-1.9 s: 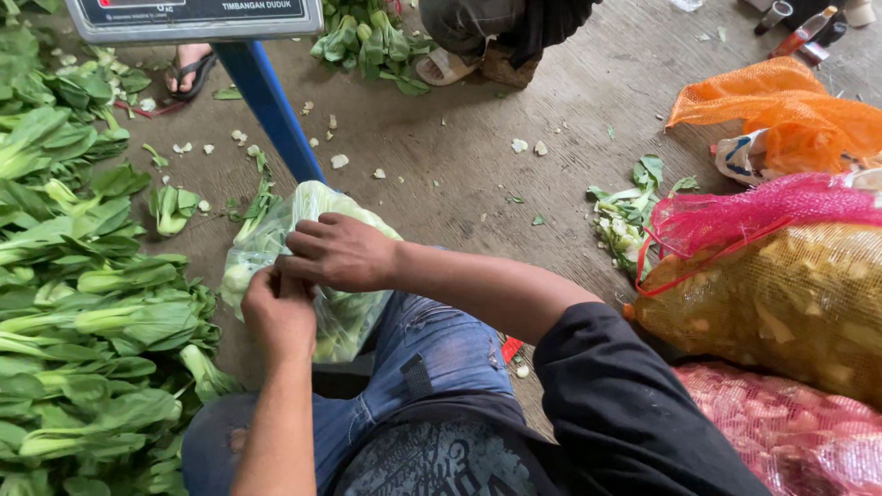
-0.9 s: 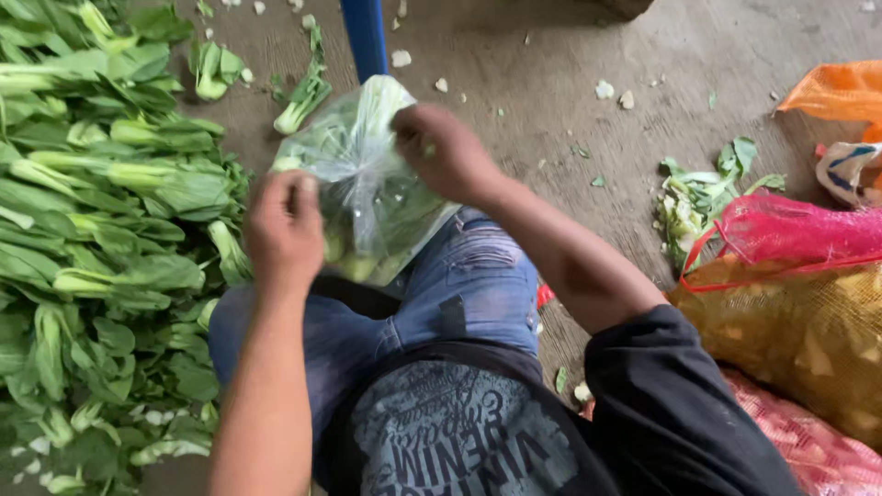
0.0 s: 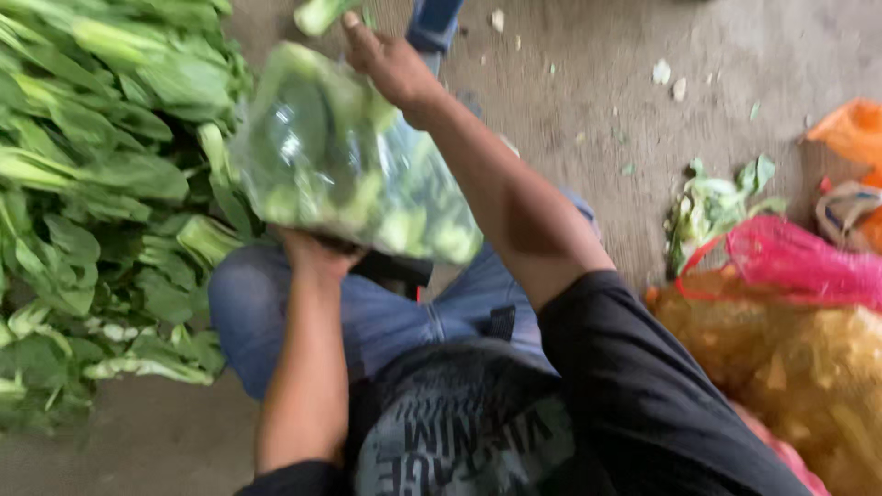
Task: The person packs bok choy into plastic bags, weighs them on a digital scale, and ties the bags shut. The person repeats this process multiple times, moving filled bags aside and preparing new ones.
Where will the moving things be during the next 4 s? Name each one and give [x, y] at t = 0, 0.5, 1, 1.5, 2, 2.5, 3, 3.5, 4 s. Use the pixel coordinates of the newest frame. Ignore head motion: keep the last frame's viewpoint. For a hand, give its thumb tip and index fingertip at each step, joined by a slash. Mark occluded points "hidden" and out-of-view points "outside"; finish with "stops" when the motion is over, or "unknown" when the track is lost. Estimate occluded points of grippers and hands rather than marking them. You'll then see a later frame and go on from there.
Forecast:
knotted clear bag of bok choy: [351, 158] [349, 159] [347, 168] [344, 164] [345, 167] [370, 156] [358, 150] [356, 148] [369, 137]
left hand: [277, 197]/[322, 181] [334, 180]/[348, 157] [331, 175]/[340, 157] [351, 192]/[338, 194] [198, 76]/[227, 105] [214, 140]/[222, 119] [386, 167]/[401, 150] [369, 160]/[372, 158] [344, 92]/[321, 50]
right hand: [346, 31]/[349, 41] [412, 150]/[417, 111] [396, 153]/[403, 116] [389, 152]/[401, 111] [485, 144]/[445, 143] [471, 151]/[501, 123] [464, 157]/[496, 130] [463, 159]/[492, 131] [472, 148]/[493, 122]

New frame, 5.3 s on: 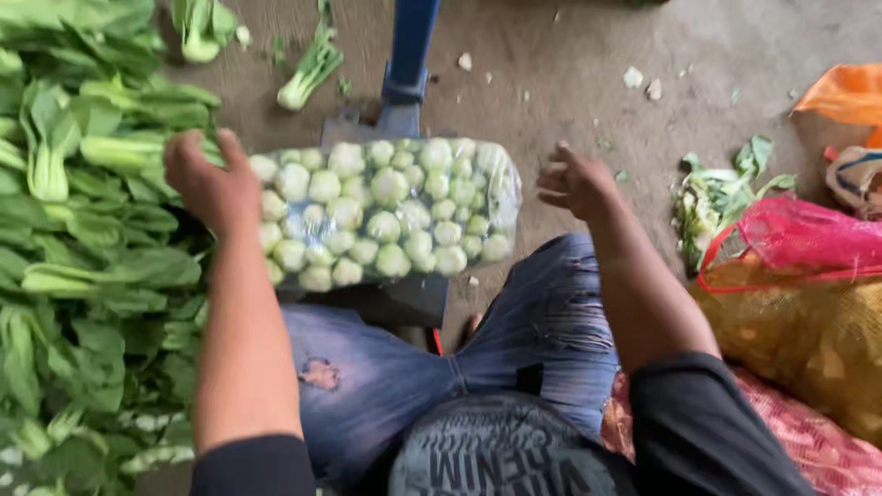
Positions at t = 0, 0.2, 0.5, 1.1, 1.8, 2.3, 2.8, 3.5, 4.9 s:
knotted clear bag of bok choy: [379, 214] [378, 212] [376, 205] [363, 216] [376, 213] [365, 219] [384, 229] [389, 222] [431, 382]
left hand: [237, 130]/[208, 135] [231, 158]/[254, 187] [229, 194]/[240, 179] [288, 230]/[231, 223] [283, 220]/[233, 217] [211, 224]/[251, 203] [267, 248]/[244, 229] [287, 236]/[259, 234] [343, 487]/[364, 454]
right hand: [561, 138]/[546, 154] [492, 154]/[474, 161] [494, 161]/[468, 155] [420, 204]/[404, 180] [468, 120]/[464, 122] [489, 157]/[459, 161] [491, 199]/[493, 178] [426, 207]/[424, 201] [397, 221]/[411, 238]

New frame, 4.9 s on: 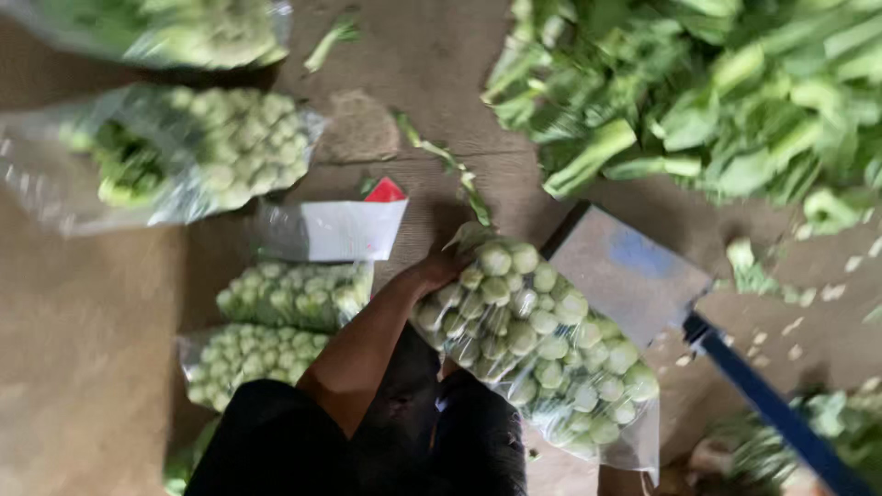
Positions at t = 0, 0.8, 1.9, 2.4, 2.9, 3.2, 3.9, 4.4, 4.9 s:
knotted clear bag of bok choy: [537, 344] [238, 272] [291, 251] stops
clear plastic bag of bok choy: [179, 152] [179, 152] [158, 172] [232, 186] [596, 333] [630, 382] [673, 417] stops
left hand: [487, 256]/[480, 249] [129, 291]/[118, 284] unknown
right hand: [651, 369]/[624, 354] [287, 219]/[315, 218] [169, 170]/[190, 145] [334, 234]/[326, 239] [512, 442]/[515, 437] [519, 436]/[509, 446] outside outside outside

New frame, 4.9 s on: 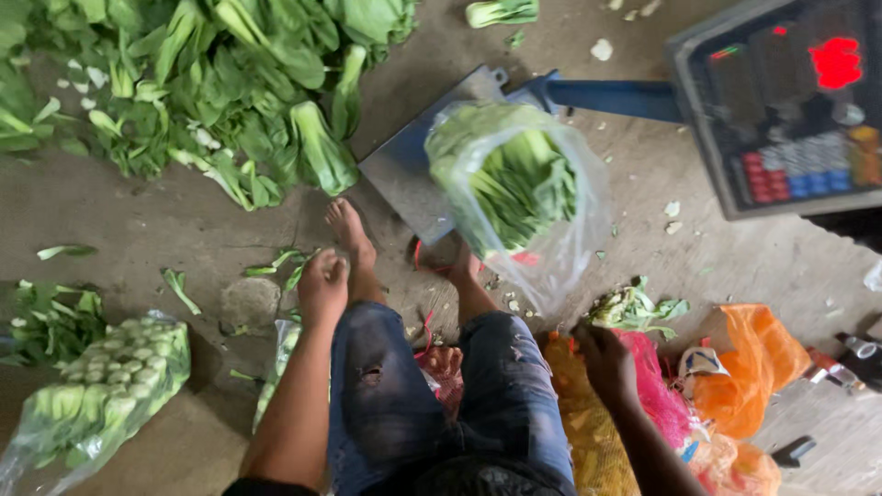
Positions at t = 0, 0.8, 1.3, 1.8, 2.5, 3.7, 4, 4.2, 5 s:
clear plastic bag of bok choy: [517, 186] [517, 186] [517, 186] [517, 186] [517, 186] [481, 174] [458, 201] [435, 209] [450, 204]
small bok choy head: [347, 90] [357, 92] [374, 158] [392, 223] [334, 257] [506, 243] [495, 253] [466, 249] [482, 260]
pale-stemmed bok choy head: hidden hidden hidden outside [268, 235] [479, 244] hidden hidden hidden
left hand: [345, 257]/[335, 248] [359, 96]/[342, 67] [268, 41]/[246, 35] outside [252, 235]/[284, 200] [494, 303]/[495, 302] [409, 293]/[414, 278] [381, 270]/[389, 266] [494, 317]/[469, 302]
right hand: [579, 335]/[580, 333] [405, 290]/[410, 283] [350, 155]/[373, 137] [369, 223]/[397, 197] [289, 293]/[338, 219] [522, 244]/[508, 241] [517, 254]/[490, 238] [482, 265]/[451, 226] [458, 234]/[454, 238]

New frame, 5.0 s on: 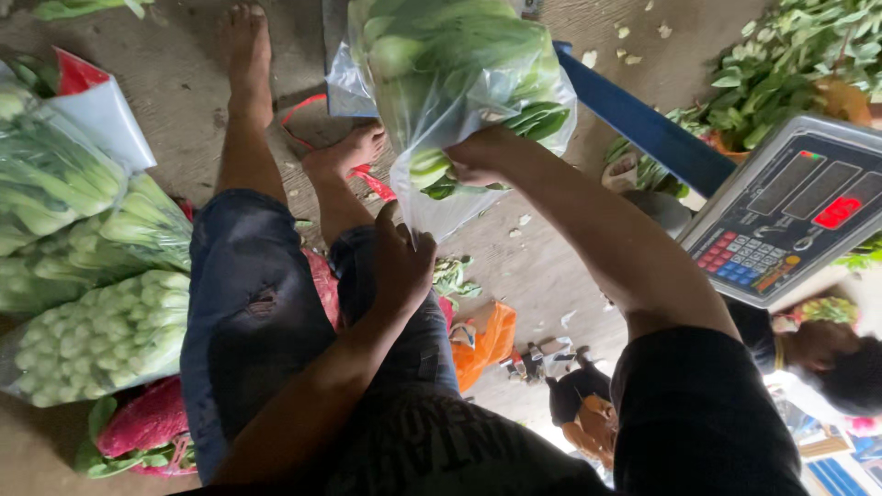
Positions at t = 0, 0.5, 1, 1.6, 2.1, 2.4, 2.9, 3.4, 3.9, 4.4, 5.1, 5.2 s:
clear plastic bag of bok choy: [462, 90] [456, 83] [471, 109] [462, 98] [477, 124] [480, 134] [476, 114] [488, 116] [477, 113] [473, 97] [493, 130] [503, 124]
left hand: [427, 235]/[401, 204] [426, 224]/[390, 189] [426, 227]/[395, 191] [424, 232]/[398, 180] [354, 226]/[323, 165] [372, 109]/[448, 50] [421, 5]/outside [452, 0]/outside outside outside [441, 131]/[449, 153] [439, 134]/[455, 152]
right hand: [442, 127]/[421, 126] [428, 154]/[406, 119] [575, 220]/[578, 199] [410, 173]/[405, 140] [491, 252]/[503, 245] [451, 188]/[488, 188] [463, 198]/[479, 195] [490, 193]/[526, 186] [462, 202]/[475, 200] [432, 235]/[433, 238] [411, 204]/[407, 207] [417, 193]/[412, 195]

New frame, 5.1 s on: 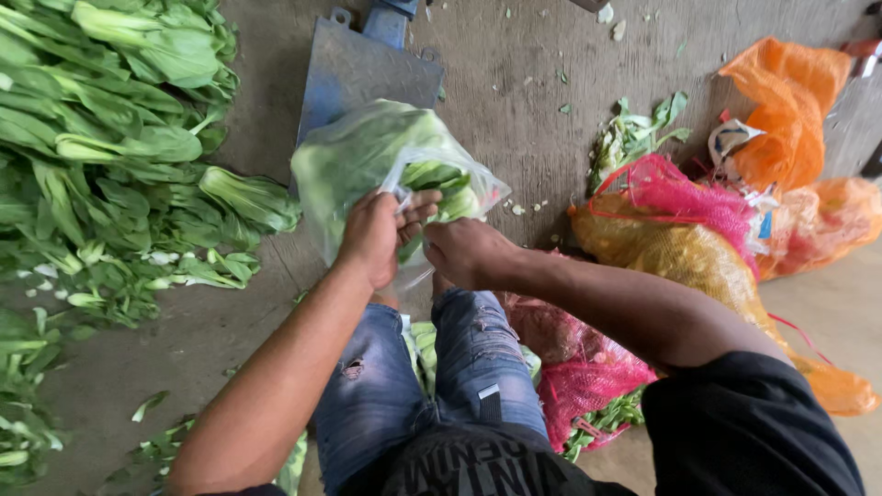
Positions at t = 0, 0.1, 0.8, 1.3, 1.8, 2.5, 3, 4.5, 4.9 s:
clear plastic bag of bok choy: [386, 176] [385, 164] [358, 180] [363, 189] [380, 179] [384, 175] [360, 183] [376, 179] [390, 182]
left hand: [390, 201]/[414, 192] [397, 195]/[419, 180] [412, 212]/[411, 210] [407, 219]/[413, 221] [402, 219]/[412, 210] [395, 220]/[390, 223] [419, 231]/[422, 223] [398, 213]/[389, 216] [361, 215]/[339, 200]
right hand: [428, 253]/[435, 249] [418, 249]/[426, 245] [396, 199]/[386, 190] [422, 214]/[381, 193] [430, 229]/[431, 208] [452, 229]/[462, 228] [413, 225]/[416, 219] [435, 193]/[422, 189] [470, 246]/[467, 230]

